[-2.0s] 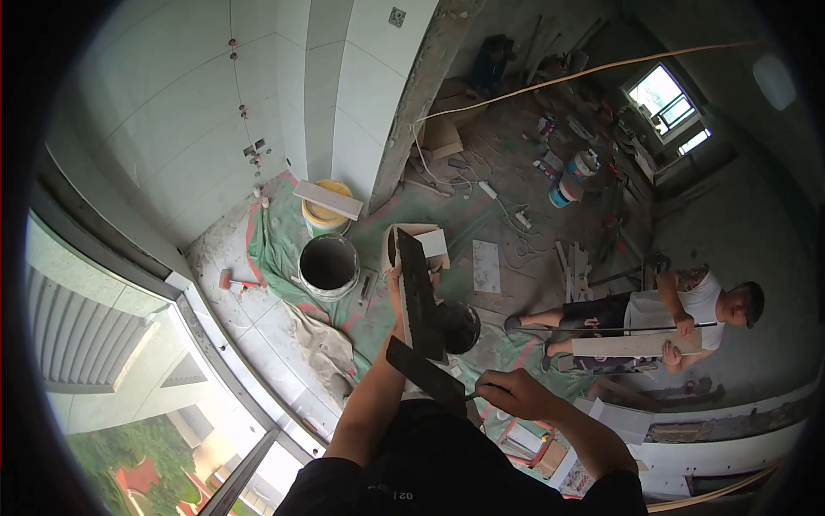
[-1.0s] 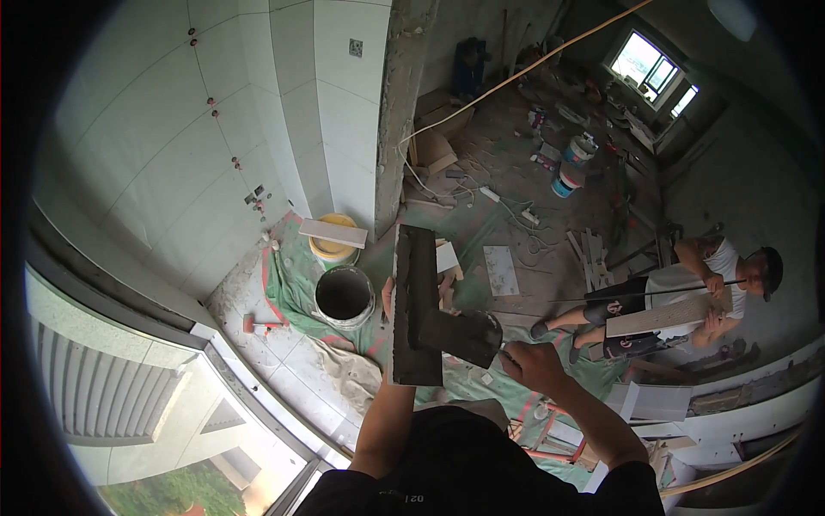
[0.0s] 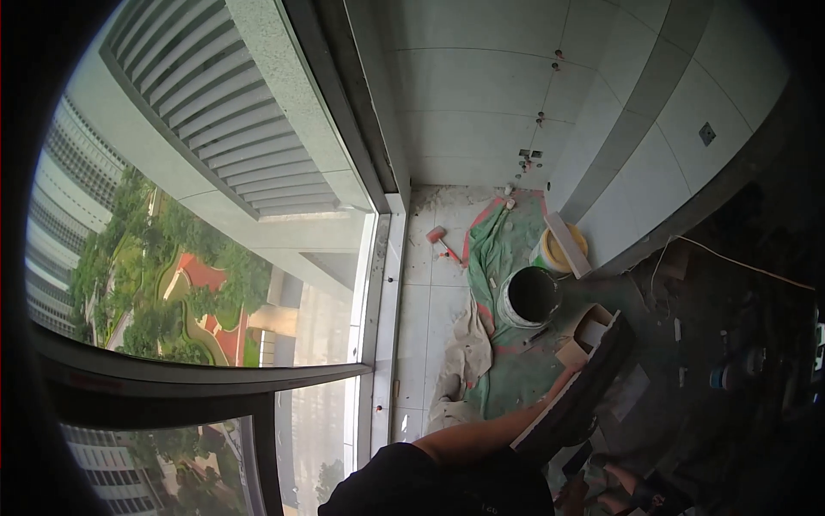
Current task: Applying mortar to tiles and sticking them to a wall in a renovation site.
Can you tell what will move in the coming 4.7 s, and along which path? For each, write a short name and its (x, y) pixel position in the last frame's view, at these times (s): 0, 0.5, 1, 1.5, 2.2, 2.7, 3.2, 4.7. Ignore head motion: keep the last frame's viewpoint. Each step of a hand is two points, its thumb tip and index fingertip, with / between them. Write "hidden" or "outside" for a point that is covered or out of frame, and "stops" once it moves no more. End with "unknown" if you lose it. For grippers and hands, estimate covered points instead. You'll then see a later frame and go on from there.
long mortar-coated tile: (583, 391) (538, 396) (554, 403) (536, 401) (543, 401) (546, 405) (539, 417) (527, 391)
flat rectangular trowel: (589, 424) (557, 441) (536, 458) (551, 442) (584, 446) (571, 432) (578, 416) (555, 431)
left hand: (582, 363)/(616, 367) (537, 374)/(549, 379) (554, 386)/(558, 394) (540, 386)/(540, 398) (544, 387)/(547, 401) (547, 391)/(549, 408) (541, 403)/(538, 425) (530, 376)/(529, 392)
right hand: (587, 468)/(575, 477) (556, 452)/(544, 458) (532, 468)/(527, 475) (545, 456)/(549, 461) (555, 439)/(556, 439) (553, 437)/(550, 438) (579, 435)/(573, 442) (552, 441)/(548, 450)

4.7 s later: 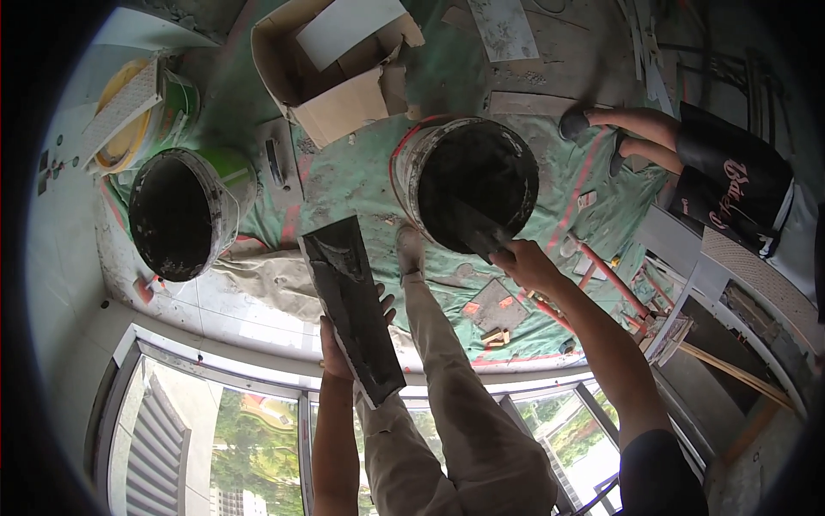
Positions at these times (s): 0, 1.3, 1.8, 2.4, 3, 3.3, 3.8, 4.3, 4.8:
long mortar-coated tile: (352, 311) (374, 284) (359, 282) (364, 250) (372, 249) (349, 292) (350, 281) (350, 252) (372, 244)
flat rectangular trowel: (477, 230) (498, 216) (483, 231) (559, 307) (516, 251) (495, 204) (482, 229) (532, 291) (498, 348)
left hand: (315, 317)/(361, 279) (326, 283)/(378, 247) (315, 287)/(356, 247) (315, 251)/(358, 208) (318, 248)/(371, 207) (302, 286)/(344, 252) (304, 282)/(337, 242) (293, 247)/(330, 204) (313, 236)/(362, 195)
right hand: (492, 256)/(504, 266) (527, 270)/(538, 261) (502, 263)/(520, 265) (514, 385)/(519, 375) (527, 319)/(534, 310) (511, 244)/(524, 238) (500, 256)/(515, 260) (533, 375)/(530, 363) (502, 416)/(499, 401)

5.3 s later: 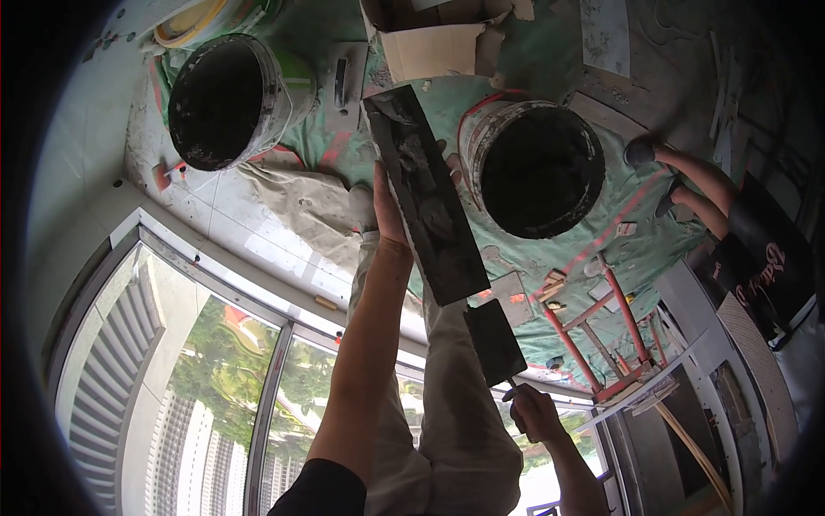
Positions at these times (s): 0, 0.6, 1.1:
long mortar-coated tile: (427, 195) (424, 267) (414, 272)
flat rectangular trowel: (495, 343) (531, 239) (547, 235)
left hand: (374, 160)/(432, 139) (382, 232)/(432, 218) (373, 242)/(422, 232)
right hand: (520, 391)/(508, 397) (525, 288)/(536, 269) (553, 283)/(543, 290)

